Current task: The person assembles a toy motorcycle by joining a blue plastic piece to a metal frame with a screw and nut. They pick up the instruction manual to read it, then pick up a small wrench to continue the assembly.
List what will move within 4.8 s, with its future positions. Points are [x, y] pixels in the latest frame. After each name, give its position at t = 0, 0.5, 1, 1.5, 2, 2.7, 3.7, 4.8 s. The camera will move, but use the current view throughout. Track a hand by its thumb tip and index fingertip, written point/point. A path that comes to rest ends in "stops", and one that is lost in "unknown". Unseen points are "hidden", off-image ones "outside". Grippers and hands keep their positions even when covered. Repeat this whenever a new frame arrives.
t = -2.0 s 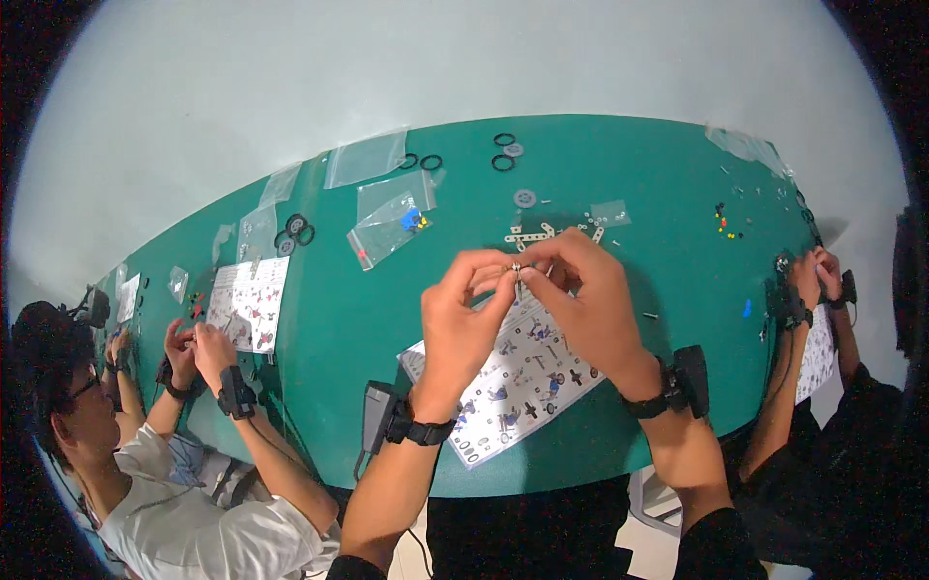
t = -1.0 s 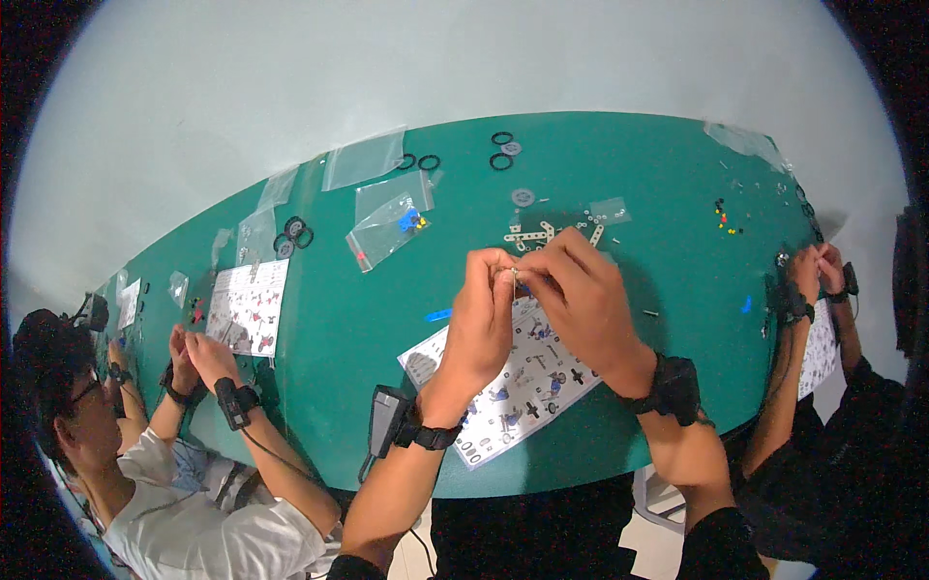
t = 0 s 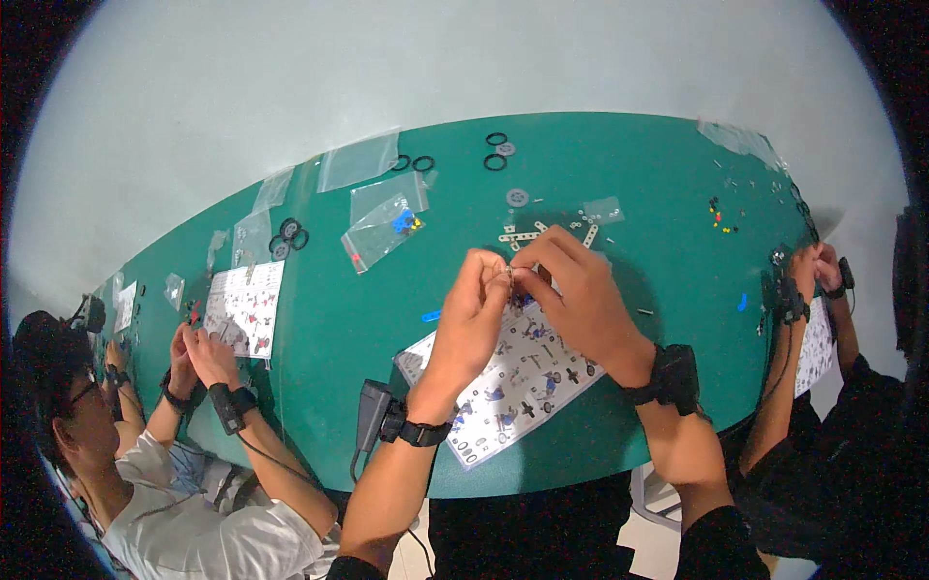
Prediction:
left hand: [502, 267]/[500, 276] [507, 274]/[504, 265] [494, 264]/[485, 266] [509, 276]/[501, 264] [523, 300]/[515, 268] [513, 288]/[497, 278] [512, 284]/[506, 269] [513, 294]/[514, 272]

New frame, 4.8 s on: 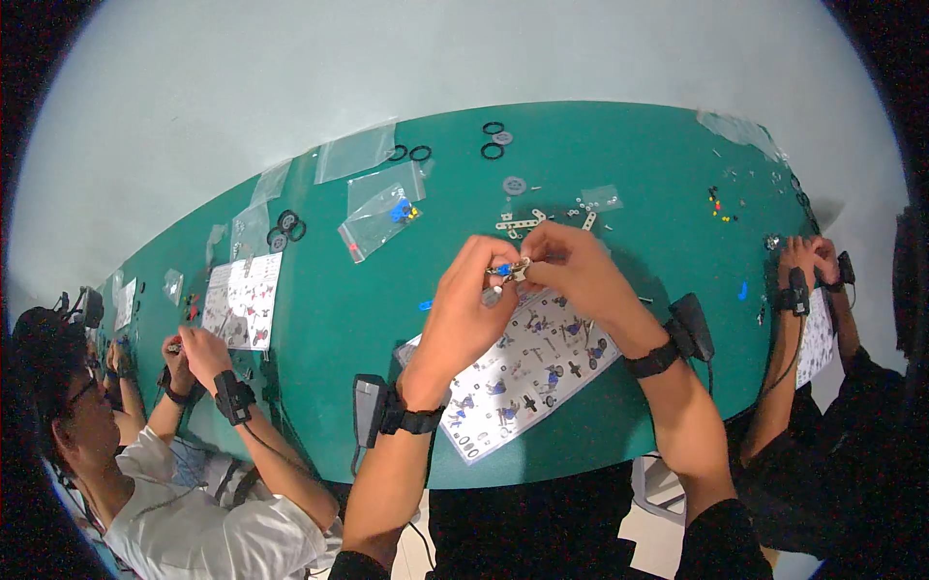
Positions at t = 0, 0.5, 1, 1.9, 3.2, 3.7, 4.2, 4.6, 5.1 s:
short perforated metal strip: [521, 270] [518, 271] [518, 268] [536, 271] hidden [518, 279] [519, 327] stops
left hand: [512, 282]/[512, 260] [511, 287]/[512, 262] [512, 279]/[508, 263] [515, 282]/[512, 269] [507, 280]/[501, 270] [507, 279]/[504, 268] [503, 279]/[499, 270] [492, 271]/[490, 263] [464, 243]/[472, 242]

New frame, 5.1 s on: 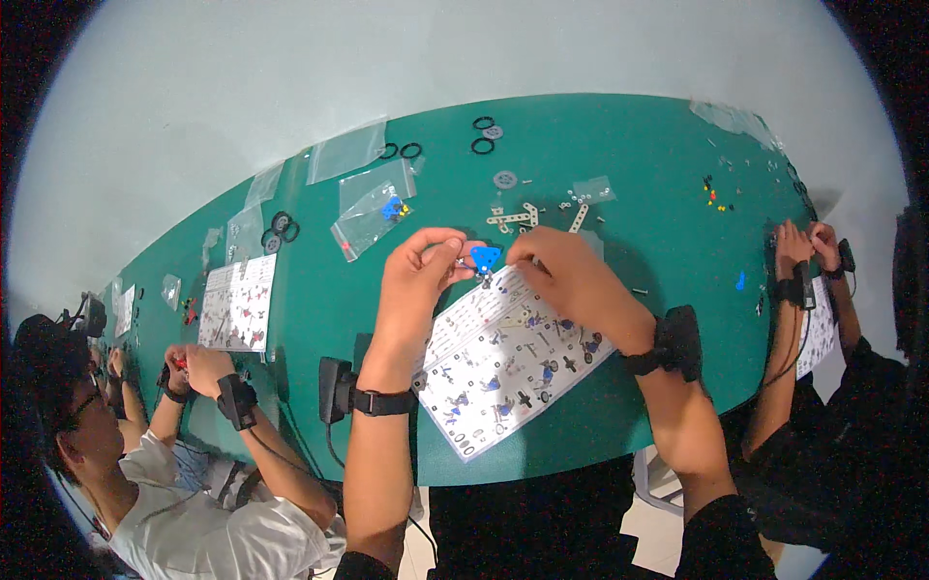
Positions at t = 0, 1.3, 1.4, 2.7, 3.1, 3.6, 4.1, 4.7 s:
left hand: [456, 239]/[464, 238] [492, 259]/[484, 248] [492, 260]/[484, 250] [490, 259]/[486, 252] [491, 260]/[485, 246] [492, 262]/[487, 248] [494, 268]/[489, 249] [506, 270]/[503, 258]
right hand: [518, 267]/[521, 259] [510, 257]/[508, 230] [510, 257]/[508, 231] [516, 252]/[510, 226] [513, 254]/[510, 227] [516, 255]/[513, 236] [530, 254]/[517, 236] [530, 257]/[509, 244]

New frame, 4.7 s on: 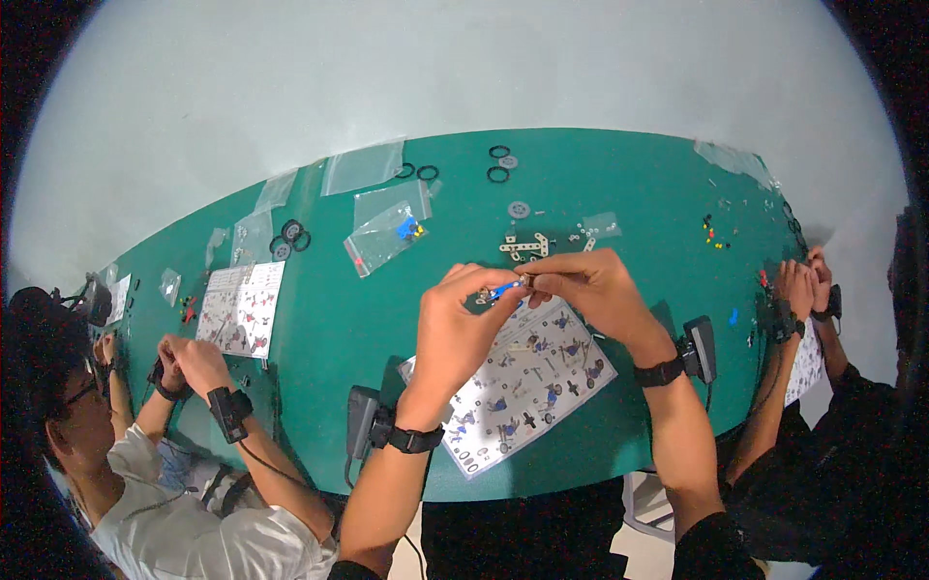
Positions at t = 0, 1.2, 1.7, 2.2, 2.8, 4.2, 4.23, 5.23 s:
left hand: [517, 295]/[515, 283] [514, 299]/[510, 286] [513, 300]/[510, 288] [512, 294]/[512, 280] [505, 291]/[502, 274] [496, 286]/[497, 271] [496, 286]/[497, 271] [503, 290]/[503, 275]
right hand: [540, 284]/[521, 270] [532, 283]/[523, 270] [523, 285]/[518, 280] stops

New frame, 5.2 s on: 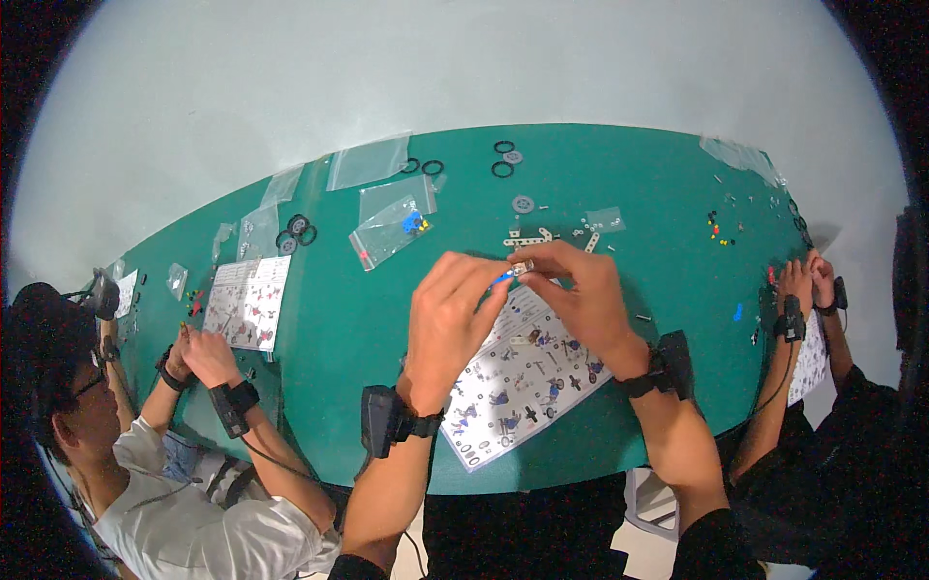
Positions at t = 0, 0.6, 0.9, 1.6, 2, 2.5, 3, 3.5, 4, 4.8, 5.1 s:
left hand: [507, 284]/[507, 268] [508, 287]/[510, 269] [510, 287]/[510, 269] [507, 288]/[507, 268] [511, 289]/[510, 266] [512, 290]/[512, 270] [514, 290]/[513, 270] [514, 291]/[513, 267] [509, 281]/[516, 268] [500, 264]/[515, 283] [511, 269]/[519, 270]
right hand: [526, 277]/[522, 254] [531, 277]/[522, 254] [533, 278]/[522, 259] [539, 280]/[533, 262] [534, 283]/[533, 267] [531, 286]/[530, 271] [533, 286]/[532, 270] [537, 281]/[534, 264] [538, 275]/[535, 260] [525, 279]/[524, 262] [537, 264]/[531, 251]

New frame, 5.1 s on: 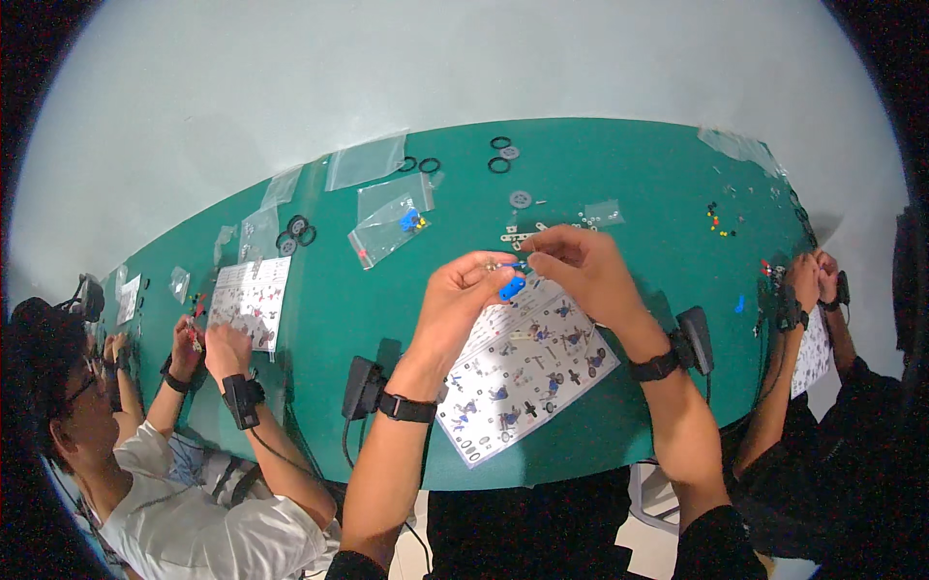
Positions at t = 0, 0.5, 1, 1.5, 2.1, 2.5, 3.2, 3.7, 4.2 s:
metal frame assembly with blue plastic piece: [509, 280] [506, 278] [498, 283] [505, 284] [483, 267] [482, 265] [444, 253] [467, 257] [481, 262]
left hand: [508, 265]/[516, 266] [511, 270]/[515, 264] [499, 267]/[504, 262] [494, 265]/[504, 263] [482, 265]/[478, 242] [479, 261]/[475, 239] [440, 245]/[435, 229] [464, 252]/[460, 233] [476, 257]/[474, 237]
right hand: [534, 259]/[528, 247] [531, 264]/[524, 252] [536, 249]/[524, 252] [523, 266]/[523, 260] [551, 256]/[553, 254] [540, 276]/[544, 268] [554, 295]/[558, 287] [527, 280]/[531, 274] [536, 275]/[531, 267]

